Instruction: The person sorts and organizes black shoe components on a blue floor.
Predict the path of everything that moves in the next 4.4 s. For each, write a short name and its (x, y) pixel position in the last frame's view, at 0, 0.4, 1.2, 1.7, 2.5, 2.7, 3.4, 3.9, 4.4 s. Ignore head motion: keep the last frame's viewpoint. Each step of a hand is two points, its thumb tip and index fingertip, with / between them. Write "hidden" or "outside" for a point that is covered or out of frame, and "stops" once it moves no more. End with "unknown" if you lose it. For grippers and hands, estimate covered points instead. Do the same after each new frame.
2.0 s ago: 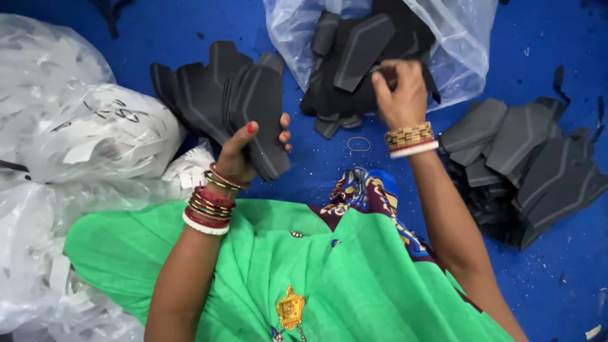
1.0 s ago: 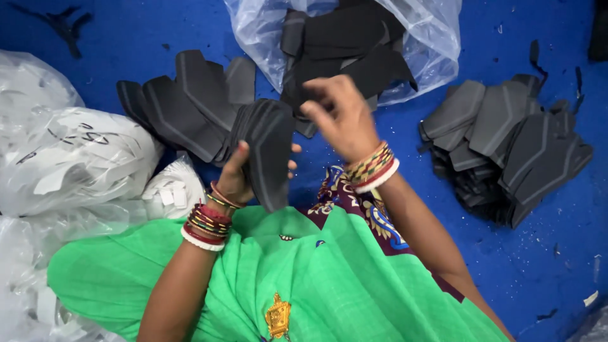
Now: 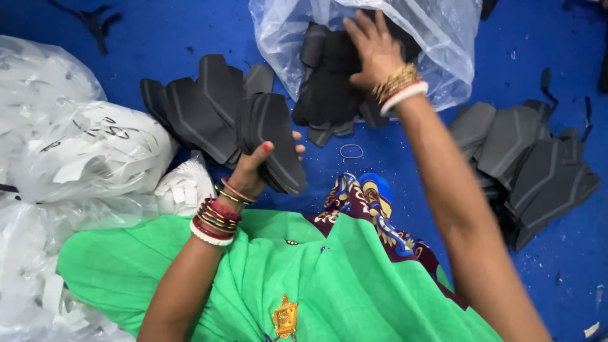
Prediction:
stack of black shoe panels: (272, 141) (267, 139) (266, 136) (268, 134) (274, 157) (262, 143) (260, 134) stops
black shoe panel with grey stripe: hidden hidden (372, 103) (372, 117) (286, 161) (269, 141) (269, 136) stops
left hand: (268, 143)/(290, 134) (271, 143)/(290, 136) (272, 142)/(288, 134) (274, 140)/(288, 132) (253, 150)/(301, 144) (225, 134)/(286, 130) (257, 136)/(287, 132) stops
right hand: (350, 79)/(344, 26) (367, 68)/(365, 51) (384, 98)/(427, 83) (390, 117)/(401, 109) (297, 133)/(294, 108) (326, 102)/(328, 43) (343, 120)/(345, 106) (372, 90)/(396, 72) (345, 93)/(377, 74)

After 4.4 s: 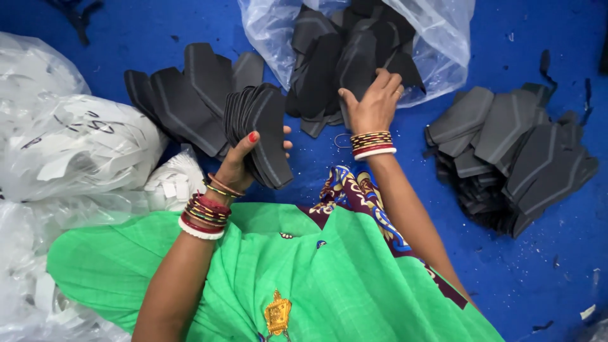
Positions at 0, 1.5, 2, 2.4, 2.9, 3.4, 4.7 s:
stack of black shoe panels: (258, 133) (256, 140) (255, 141) (238, 136) (210, 23) (166, 34) (166, 34)
black shoe panel with grey stripe: (359, 66) (267, 133) (255, 142) hidden hidden hidden hidden
left hand: (255, 132)/(283, 127) (224, 132)/(272, 116) (221, 136)/(275, 128) (237, 135)/(262, 126) (215, 117)/(163, 83) (228, 124)/(169, 88) (289, 154)/(291, 140)
right hand: (343, 89)/(375, 70) (341, 58)/(380, 45) (367, 60)/(393, 38) (239, 163)/(223, 136) (211, 41)/(210, 41) (228, 70)/(237, 55) (347, 109)/(335, 101)

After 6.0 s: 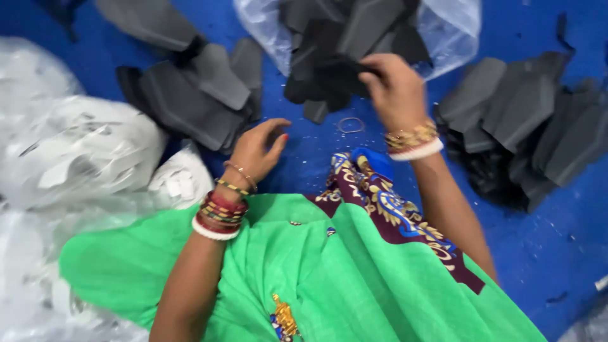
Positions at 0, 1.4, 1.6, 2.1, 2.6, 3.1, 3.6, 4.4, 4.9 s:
black shoe panel with grey stripe: (340, 74) (284, 151) (275, 144) (267, 133) (271, 131) (271, 139) (264, 137) hidden hidden
bundle of dark grey shoe panels: hidden hidden hidden hidden hidden hidden hidden (216, 118) (92, 57)
left hand: (285, 139)/(287, 124) (281, 131)/(296, 112) (262, 118)/(287, 111) (252, 109)/(280, 107) (251, 103)/(283, 103) (253, 110)/(285, 110) (238, 120)/(263, 101) (193, 122)/(217, 106) (73, 55)/(53, 71)
right hand: (369, 78)/(370, 62) (304, 93)/(308, 71) (314, 83)/(338, 36) (516, 101)/(543, 80) (347, 83)/(330, 61) (531, 93)/outside unknown

